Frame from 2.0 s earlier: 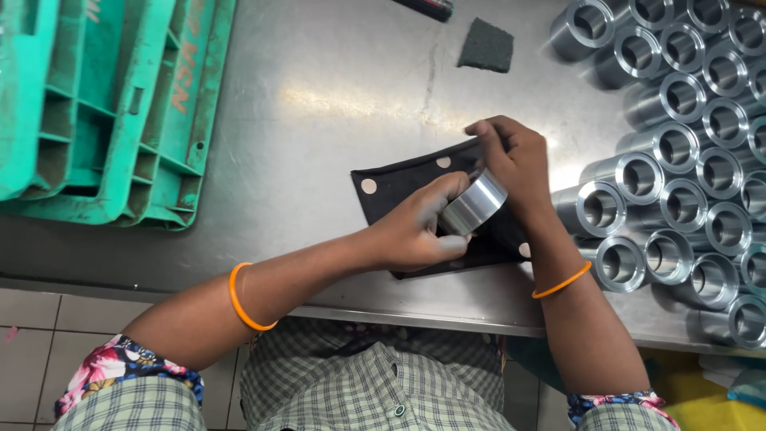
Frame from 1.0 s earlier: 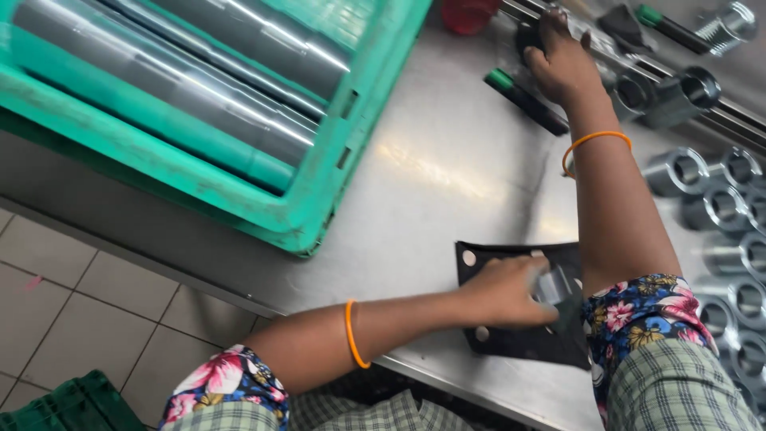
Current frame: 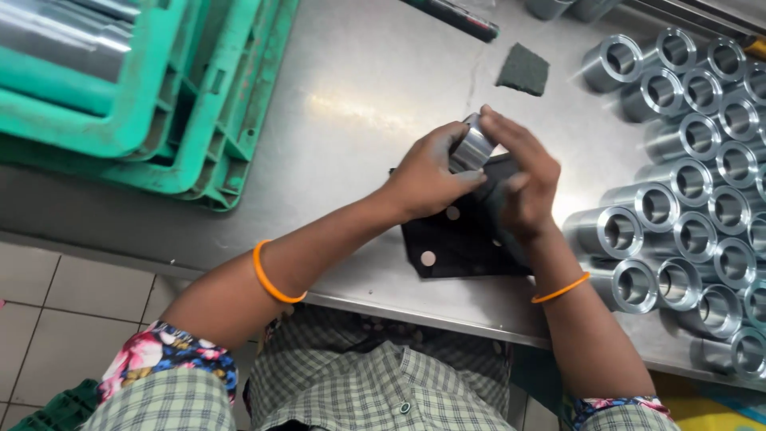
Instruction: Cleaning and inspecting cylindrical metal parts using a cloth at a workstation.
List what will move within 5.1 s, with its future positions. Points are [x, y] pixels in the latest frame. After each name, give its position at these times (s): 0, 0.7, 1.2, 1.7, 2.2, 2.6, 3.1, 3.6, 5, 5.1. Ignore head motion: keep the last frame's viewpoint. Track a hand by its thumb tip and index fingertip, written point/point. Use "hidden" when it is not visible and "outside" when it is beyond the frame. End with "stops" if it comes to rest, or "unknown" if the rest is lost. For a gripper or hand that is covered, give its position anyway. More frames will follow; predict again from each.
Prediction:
shiny steel ring: [474, 144] [484, 153] [509, 151] [515, 159] [515, 158] [505, 160] [506, 159] [507, 161] [463, 144] [459, 141]
dark green scouring pad: [500, 206] [500, 206] [500, 206] [500, 206] [500, 206] [500, 206] [500, 206] [500, 206] [544, 134] [547, 135]
left hand: [482, 178]/[480, 144] [486, 188]/[497, 147] [513, 195]/[517, 159] [509, 195]/[513, 177] [508, 203]/[515, 170] [511, 210]/[507, 172] [511, 206]/[510, 175] [510, 208]/[512, 170] [424, 95]/[464, 133] [412, 91]/[460, 125]
right hand: [536, 171]/[486, 121] [528, 191]/[484, 134] [485, 161]/[492, 122] [501, 157]/[507, 121] [495, 155]/[494, 133] [488, 163]/[493, 130] [488, 158]/[493, 124] [486, 164]/[485, 137] [525, 138]/[530, 123] [472, 167]/[482, 140]

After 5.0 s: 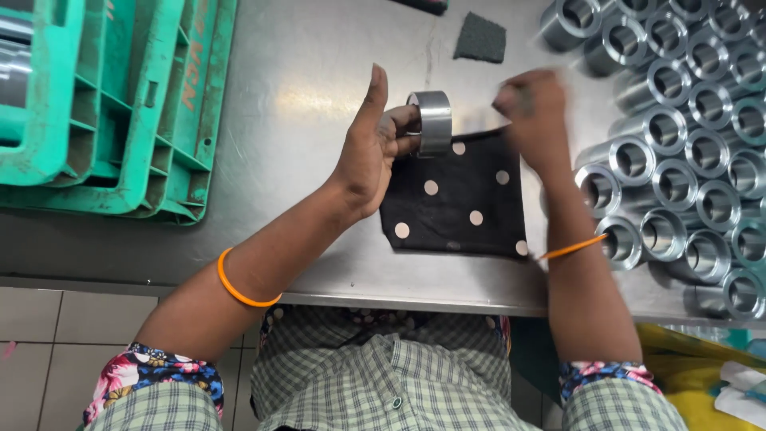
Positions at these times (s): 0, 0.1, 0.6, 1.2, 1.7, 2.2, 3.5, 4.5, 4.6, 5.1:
shiny steel ring: [431, 123] [428, 120] [425, 110] [440, 151] [448, 161] [454, 169] [481, 193] [469, 152] [470, 152] [432, 132]
black polka-dot cloth: [455, 198] [448, 200] [475, 179] [411, 155] [414, 149] [457, 176] [458, 181] [462, 213] stops
left hand: [377, 78]/[435, 112] [365, 76]/[429, 105] [372, 82]/[422, 86] [424, 131]/[443, 152] [437, 195]/[449, 140] [434, 213]/[461, 146] [463, 236]/[478, 173] [474, 180]/[473, 160] [476, 182]/[472, 156] [405, 107]/[436, 125]
right hand: [502, 109]/[505, 93] [453, 146]/[459, 118] [531, 101]/[515, 124] [463, 74]/[428, 59] [403, 117]/[434, 56] [480, 77]/[405, 94] [454, 95]/[384, 122] [463, 144]/[469, 115] [465, 148]/[459, 130] [457, 142]/[449, 126]

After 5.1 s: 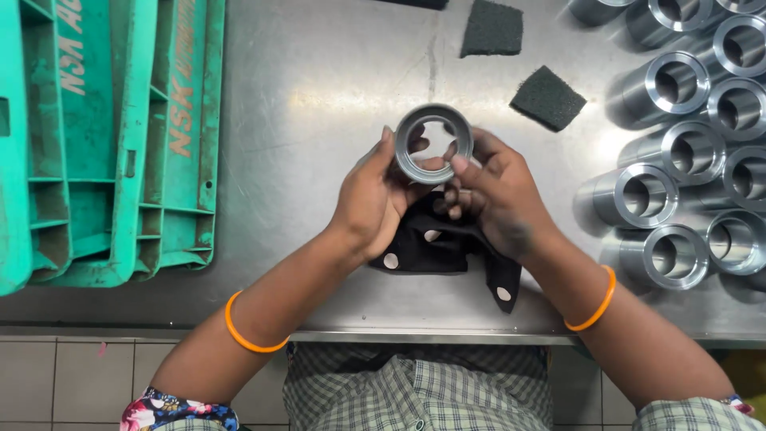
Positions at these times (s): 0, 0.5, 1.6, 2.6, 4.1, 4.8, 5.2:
shiny steel ring: [433, 144] [405, 172] [268, 124] stops
shiny steel ring: hidden hidden hidden [477, 176] [357, 137] [330, 117] [330, 117]
shiny steel ring: hidden hidden hidden hidden [649, 126] [489, 180] [482, 178]
left hand: [388, 130]/[432, 142] [352, 131]/[425, 138] [414, 161]/[417, 139] [480, 235]/[479, 194] [389, 137]/[384, 102] [485, 221]/[486, 192] [481, 225]/[483, 201]
right hand: [453, 165]/[449, 139] [421, 207]/[415, 152] [588, 136]/[572, 104] [474, 179]/[464, 140] [606, 110]/[648, 59] [472, 171]/[480, 129] [475, 181]/[462, 154]

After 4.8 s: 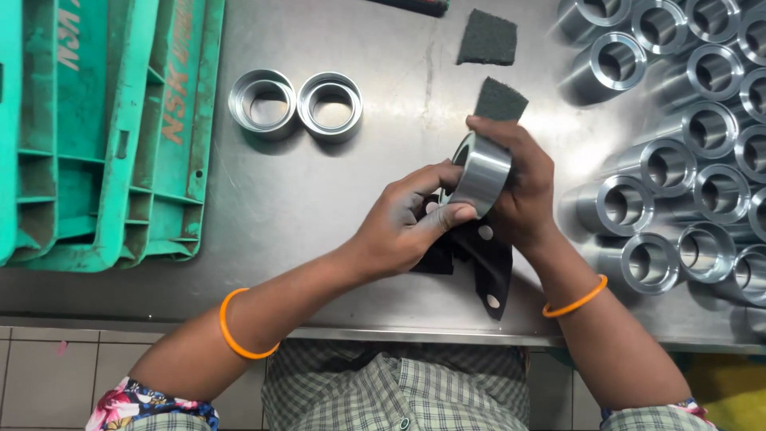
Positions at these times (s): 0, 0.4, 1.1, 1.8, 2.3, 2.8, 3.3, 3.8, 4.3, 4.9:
shiny steel ring: [480, 175] [470, 177] [470, 173] [405, 168] [383, 172] [300, 162] stops
shiny steel ring: hidden hidden hidden hidden [667, 96] [507, 165] [470, 192] [473, 190] [461, 200] [466, 223]
dark green scouring pad: [499, 104] [499, 104] [499, 104] [499, 104] [499, 104] [499, 104] [499, 104] [499, 104] [502, 119] [487, 181]
left hand: [472, 218]/[474, 190] [468, 221]/[470, 198] [469, 227]/[468, 192] [350, 119]/[425, 121] [409, 178]/[410, 148] [461, 187]/[462, 152] [470, 241]/[469, 206] [479, 246]/[478, 211] [473, 243]/[472, 206] [475, 264]/[473, 228]
right hand: [461, 169]/[471, 128] [464, 179]/[453, 152] [464, 181]/[452, 138] [443, 200]/[427, 159] [588, 114]/[640, 69] [528, 176]/[522, 120] [448, 190]/[448, 154] [465, 193]/[454, 159] [497, 152]/[484, 129] [492, 137]/[472, 164]

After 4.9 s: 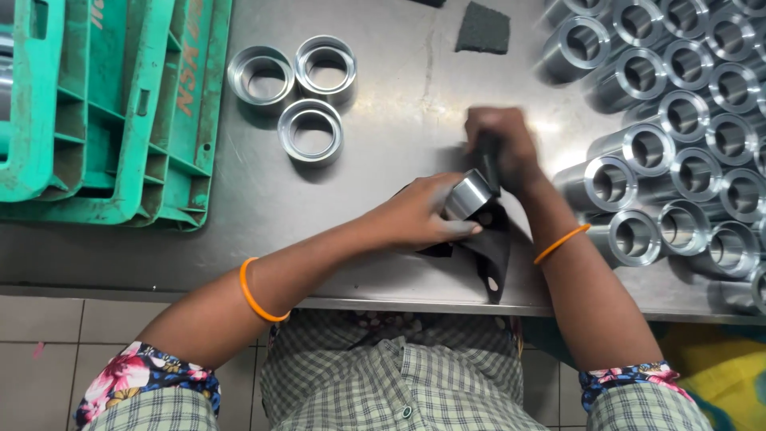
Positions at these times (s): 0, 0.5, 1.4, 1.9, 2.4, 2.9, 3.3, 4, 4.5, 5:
shiny steel ring: [468, 195] [470, 194] [464, 194] [475, 201] [462, 205] [466, 198] [461, 206] [464, 203] [467, 200] [484, 203]
dark green scouring pad: [488, 153] [456, 154] [498, 150] [518, 148] hidden hidden hidden hidden hidden [490, 173]
left hand: [479, 231]/[474, 201] [480, 225]/[473, 199] [479, 231]/[474, 199] [464, 242]/[479, 183] [452, 238]/[467, 186] [452, 237]/[466, 183] [455, 236]/[469, 196] [455, 226]/[471, 176] [473, 224]/[475, 211] [490, 241]/[484, 216]
right hand: [491, 112]/[471, 141] [438, 131]/[435, 156] [443, 114]/[441, 122] [524, 89]/[498, 122] [440, 144]/[448, 157] [443, 145]/[445, 156] [433, 141]/[446, 170] [418, 144]/[435, 170] [454, 115]/[455, 136] [469, 118]/[458, 143]

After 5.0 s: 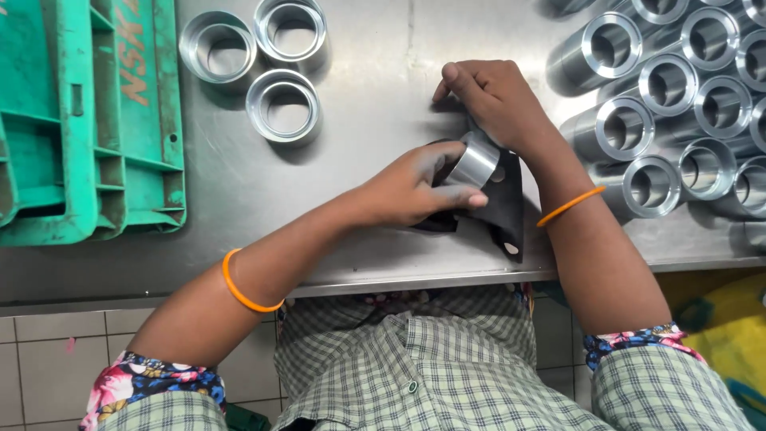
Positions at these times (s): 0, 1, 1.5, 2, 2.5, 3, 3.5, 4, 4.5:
shiny steel ring: [472, 164] [457, 183] [469, 156] [467, 156] [464, 161] [463, 167] [461, 163] [451, 99] [456, 101]
dark green scouring pad: [478, 129] [485, 129] [489, 128] [476, 124] [464, 120] [475, 131] [487, 116] [502, 99] hidden
left hand: [480, 206]/[474, 179] [468, 210]/[473, 159] [460, 204]/[469, 137] [473, 188]/[481, 151] [475, 212]/[468, 158] [462, 204]/[462, 155] [466, 200]/[468, 161] [456, 153]/[457, 121] [461, 145]/[460, 115]
right hand: [447, 68]/[441, 99] [431, 121]/[442, 116] [437, 79]/[444, 103] [431, 75]/[442, 90] [440, 68]/[433, 96] [433, 89]/[441, 115] [431, 89]/[451, 92] [447, 112]/[430, 112] [456, 103]/[442, 69]

